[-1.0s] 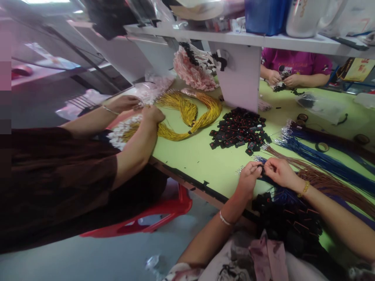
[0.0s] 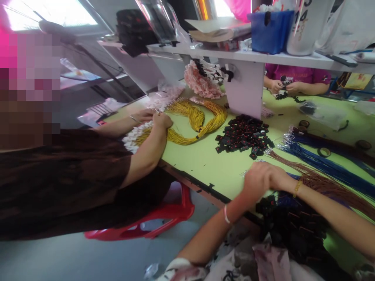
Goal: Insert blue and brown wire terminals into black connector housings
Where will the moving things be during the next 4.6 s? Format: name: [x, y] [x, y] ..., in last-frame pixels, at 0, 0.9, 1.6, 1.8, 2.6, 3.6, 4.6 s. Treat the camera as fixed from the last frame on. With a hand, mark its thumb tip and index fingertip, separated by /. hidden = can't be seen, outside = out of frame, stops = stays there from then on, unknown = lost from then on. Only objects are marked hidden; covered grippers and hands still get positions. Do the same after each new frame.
black connector housing: hidden [239, 160] [254, 172] [254, 172] [255, 175] [258, 169] [262, 170]
blue wire: hidden [256, 169] [259, 172] [259, 172] [258, 176] [269, 181] [270, 182]
dark blue wire: hidden hidden hidden hidden hidden [266, 161] [267, 169]
left hand: [272, 175]/[277, 173] [244, 162]/[241, 157] [253, 169]/[254, 165] [254, 170]/[255, 166] [256, 172]/[255, 170] [259, 167]/[259, 165] [262, 168]/[262, 165]
right hand: [265, 178]/[265, 179] [260, 173]/[261, 176] [261, 175]/[264, 178] [261, 176]/[264, 178] [260, 174]/[263, 179] [269, 165]/[269, 167] [268, 173]/[272, 177]

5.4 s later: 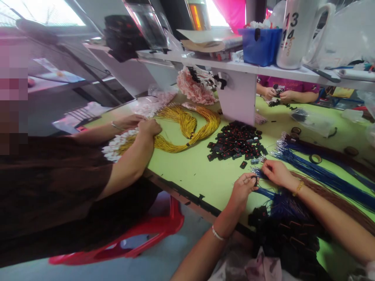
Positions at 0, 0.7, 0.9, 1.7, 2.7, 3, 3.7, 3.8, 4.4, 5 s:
black connector housing: [244, 165] [244, 165] [244, 165] [244, 165] [244, 165] [241, 166] [235, 168] [239, 170] [245, 177] [248, 183]
brown wire: [263, 162] [265, 163] [265, 173] [265, 177] hidden hidden hidden hidden hidden hidden
blue wire: hidden hidden hidden hidden [252, 182] [252, 183] [250, 173] [250, 173] [251, 178] [251, 183]
left hand: [258, 178]/[256, 176] [260, 176]/[258, 173] [259, 175]/[258, 172] [262, 178]/[260, 174] [299, 222]/[305, 213] [243, 170]/[251, 165] [240, 172]/[239, 162] [244, 175]/[243, 165] [246, 176]/[249, 171] [250, 178]/[252, 176]
right hand: [263, 170]/[264, 173] [265, 170]/[266, 173] [266, 175]/[267, 179] [265, 179]/[267, 183] [255, 185]/[257, 187] [256, 184]/[256, 187] [251, 176]/[253, 179] [252, 176]/[254, 179] [255, 181]/[256, 185] [253, 183]/[254, 186]

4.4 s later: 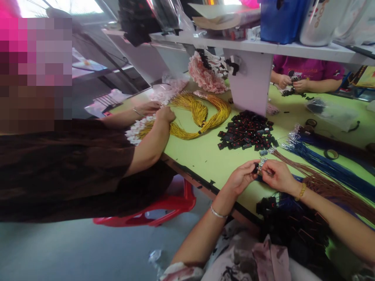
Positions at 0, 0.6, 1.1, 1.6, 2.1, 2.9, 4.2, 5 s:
black connector housing: [255, 168] [258, 174] [254, 173] [257, 170] [262, 169] [265, 168] [266, 167] [268, 167]
blue wire: [261, 169] [261, 174] [268, 182] [270, 182] stops
dark blue wire: hidden hidden [273, 159] [275, 158] [272, 159] [270, 169] [280, 170] [281, 171]
left hand: [256, 166]/[260, 162] [260, 168]/[262, 167] [258, 171]/[258, 167] [259, 169]/[258, 163] [263, 168]/[263, 165] [265, 168]/[266, 164] [270, 166]/[268, 164] [270, 165]/[269, 163]
right hand: [265, 173]/[266, 176] [263, 174]/[264, 177] [272, 163]/[274, 166] [279, 161]/[279, 163] [273, 161]/[274, 163] [272, 170]/[275, 175] [282, 159]/[283, 161] [286, 158]/[287, 160]

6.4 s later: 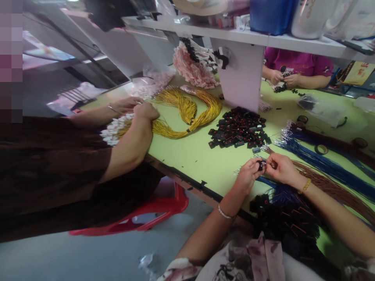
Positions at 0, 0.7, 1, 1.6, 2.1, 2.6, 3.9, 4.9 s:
black connector housing: hidden hidden hidden hidden [241, 147] [246, 164] [248, 167] [249, 169]
left hand: [261, 163]/[261, 160] [263, 165]/[263, 163] [327, 227]/[330, 211] [264, 155]/[266, 153] [243, 148]/[244, 142] [247, 164]/[247, 159] [250, 167]/[247, 163] [249, 166]/[248, 163]
right hand: [268, 166]/[270, 168] [266, 167]/[268, 170] [264, 162]/[269, 167] [256, 173]/[257, 176] [256, 171]/[256, 172] [255, 168]/[257, 171] [254, 169]/[256, 173] [254, 165]/[258, 169]

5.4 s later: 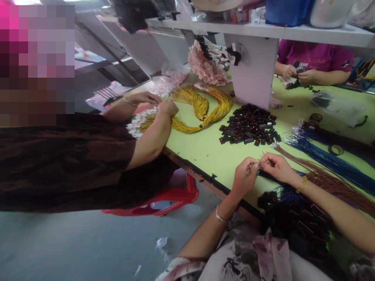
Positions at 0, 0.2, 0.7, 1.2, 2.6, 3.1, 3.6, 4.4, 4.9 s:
blue wire: [261, 162] [262, 162] [261, 163] [263, 163] [264, 164] [263, 168] [270, 176] stops
dark blue wire: hidden hidden hidden hidden hidden hidden [275, 160] [268, 159] [267, 163]
left hand: [259, 165]/[259, 167] [259, 164]/[258, 168] [260, 165]/[258, 169] [260, 165]/[258, 170] [258, 163]/[257, 158] [261, 164]/[258, 162] [261, 164]/[259, 162] [262, 161]/[262, 157] [261, 162]/[262, 157]
right hand: [262, 165]/[263, 167] [264, 166]/[266, 169] [263, 168]/[263, 171] [265, 168]/[265, 171] [263, 168]/[267, 173] [261, 168]/[266, 174] [278, 160]/[279, 161] [268, 160]/[269, 162] [268, 165]/[272, 169]

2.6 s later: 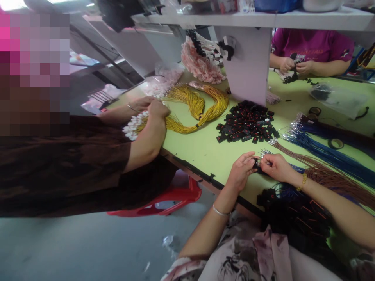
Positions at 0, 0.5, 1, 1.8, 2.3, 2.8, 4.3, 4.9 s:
black connector housing: [257, 164] [258, 166] [256, 165] [260, 160] [259, 161] [259, 160] [264, 160] [269, 160]
blue wire: [262, 161] [261, 165] [269, 173] [269, 174] [269, 174] [268, 173] [274, 176] [275, 175]
dark blue wire: hidden hidden [274, 156] [266, 156] [265, 160] [265, 160] [279, 161] [279, 169]
brown wire: hidden hidden hidden hidden hidden hidden [275, 141] [276, 158]
left hand: [256, 161]/[255, 155] [259, 162]/[256, 159] [259, 162]/[257, 159] [260, 158]/[260, 154] [259, 159]/[260, 155] [261, 160]/[260, 157] [266, 159]/[264, 156] [270, 160]/[269, 157]
right hand: [262, 166]/[266, 170] [260, 166]/[265, 171] [277, 156]/[278, 158] [266, 157]/[267, 159] [267, 162]/[271, 166] [266, 163]/[270, 167] [278, 146]/[280, 149] [278, 161]/[279, 164]

